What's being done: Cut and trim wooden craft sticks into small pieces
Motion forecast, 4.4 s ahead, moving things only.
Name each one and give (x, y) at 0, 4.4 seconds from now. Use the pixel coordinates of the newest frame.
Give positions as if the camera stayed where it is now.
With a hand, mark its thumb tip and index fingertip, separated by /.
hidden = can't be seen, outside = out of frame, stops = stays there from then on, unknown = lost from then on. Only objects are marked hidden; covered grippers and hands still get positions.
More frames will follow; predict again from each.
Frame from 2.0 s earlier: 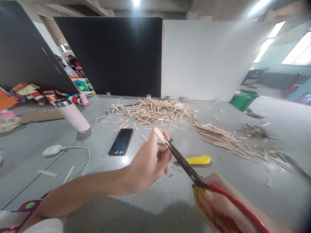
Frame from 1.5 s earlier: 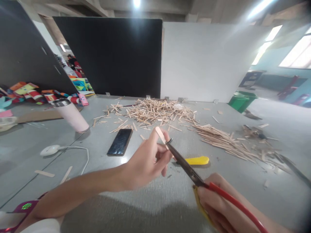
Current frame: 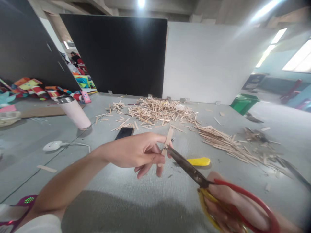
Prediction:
flat wooden craft stick: (167, 142) (164, 154)
left hand: (171, 159)/(170, 158) (168, 143)/(154, 164)

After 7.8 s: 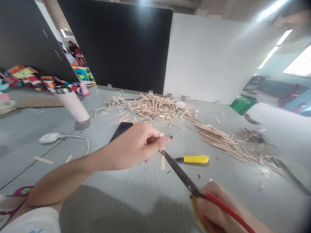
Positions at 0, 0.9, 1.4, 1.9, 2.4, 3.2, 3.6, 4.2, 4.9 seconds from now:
scissors with red and yellow handles: hidden (202, 193) (201, 193) (199, 192) (199, 190) (203, 189) (205, 179) (207, 163) (217, 167)
flat wooden craft stick: (162, 153) (159, 156) (161, 147) (162, 150) (163, 152) (159, 156) (165, 150) (165, 133) (188, 164)
left hand: (170, 141)/(148, 158) (170, 145)/(150, 161) (171, 136)/(153, 151) (171, 140)/(149, 155) (172, 141)/(150, 156) (175, 148)/(151, 158) (172, 142)/(152, 156) (170, 131)/(163, 142) (191, 159)/(190, 175)

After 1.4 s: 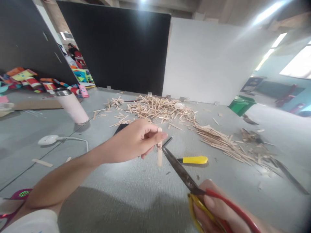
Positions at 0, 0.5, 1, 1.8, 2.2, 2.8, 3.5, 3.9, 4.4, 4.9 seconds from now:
scissors with red and yellow handles: (199, 193) (197, 192) (197, 190) (201, 189) (203, 179) (205, 164) (215, 167) (212, 180) (205, 192) (201, 194)
flat wooden craft stick: (160, 148) (160, 151) (161, 152) (158, 157) (163, 150) (163, 134) (186, 165) (171, 152) (159, 154) (156, 159)
left hand: (169, 137)/(152, 152) (170, 141)/(148, 156) (170, 142)/(149, 156) (173, 149)/(149, 159) (170, 143)/(150, 157) (168, 132)/(161, 143) (189, 159)/(188, 175) (174, 144)/(169, 151) (166, 142)/(158, 153) (165, 148)/(153, 162)
right hand: (200, 193)/(205, 223) (200, 198)/(205, 220) (190, 191)/(209, 225) (192, 189)/(225, 229) unknown

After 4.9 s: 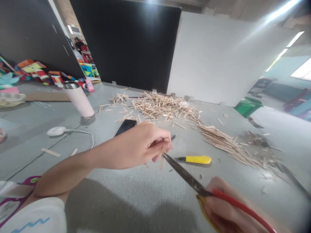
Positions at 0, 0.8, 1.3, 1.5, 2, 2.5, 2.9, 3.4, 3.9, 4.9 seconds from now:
scissors with red and yellow handles: (207, 194) (204, 191) (204, 193) (203, 192) (204, 194) (202, 195) (202, 195) (202, 193) (200, 194) (195, 175)
left hand: (173, 145)/(160, 158) (171, 142)/(159, 154) (171, 140)/(157, 153) (172, 140)/(159, 155) (171, 142)/(160, 154) (170, 145)/(156, 156) (170, 144)/(158, 157) (170, 147)/(158, 158) (169, 149)/(156, 157) (171, 138)/(161, 147)
right hand: (202, 195)/(214, 215) (196, 193)/(216, 221) (207, 198)/(218, 227) (202, 197)/(212, 221) (199, 193)/(209, 213) (205, 202)/(221, 230) (198, 199)/(207, 219) (196, 193)/(216, 222) (199, 199)/(212, 221) (188, 174)/(212, 205)

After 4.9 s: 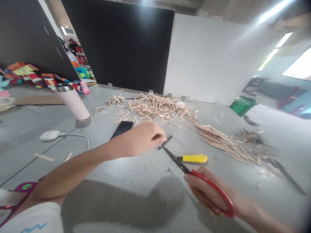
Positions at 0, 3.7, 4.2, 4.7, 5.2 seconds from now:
scissors with red and yellow handles: (190, 173) hidden (213, 196) (211, 193) (212, 188)
left hand: (166, 138)/(156, 147) (176, 153)/(178, 147) (174, 154)/(177, 148) (167, 153)/(173, 150) (168, 147)/(173, 146)

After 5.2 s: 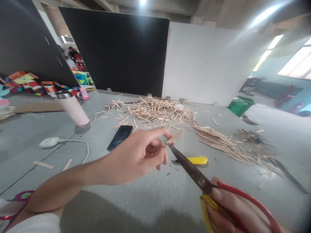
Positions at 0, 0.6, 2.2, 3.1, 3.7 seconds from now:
scissors with red and yellow handles: (211, 190) (204, 192) (200, 196) (203, 188) (203, 188)
left hand: (166, 150)/(171, 150) (166, 152)/(167, 149) (172, 153)/(171, 156) (169, 150)/(165, 154) (167, 152)/(163, 157)
right hand: (210, 184)/(226, 227) (210, 193)/(208, 217) (192, 204)/(197, 215) (196, 186)/(222, 232) (192, 188)/(216, 226)

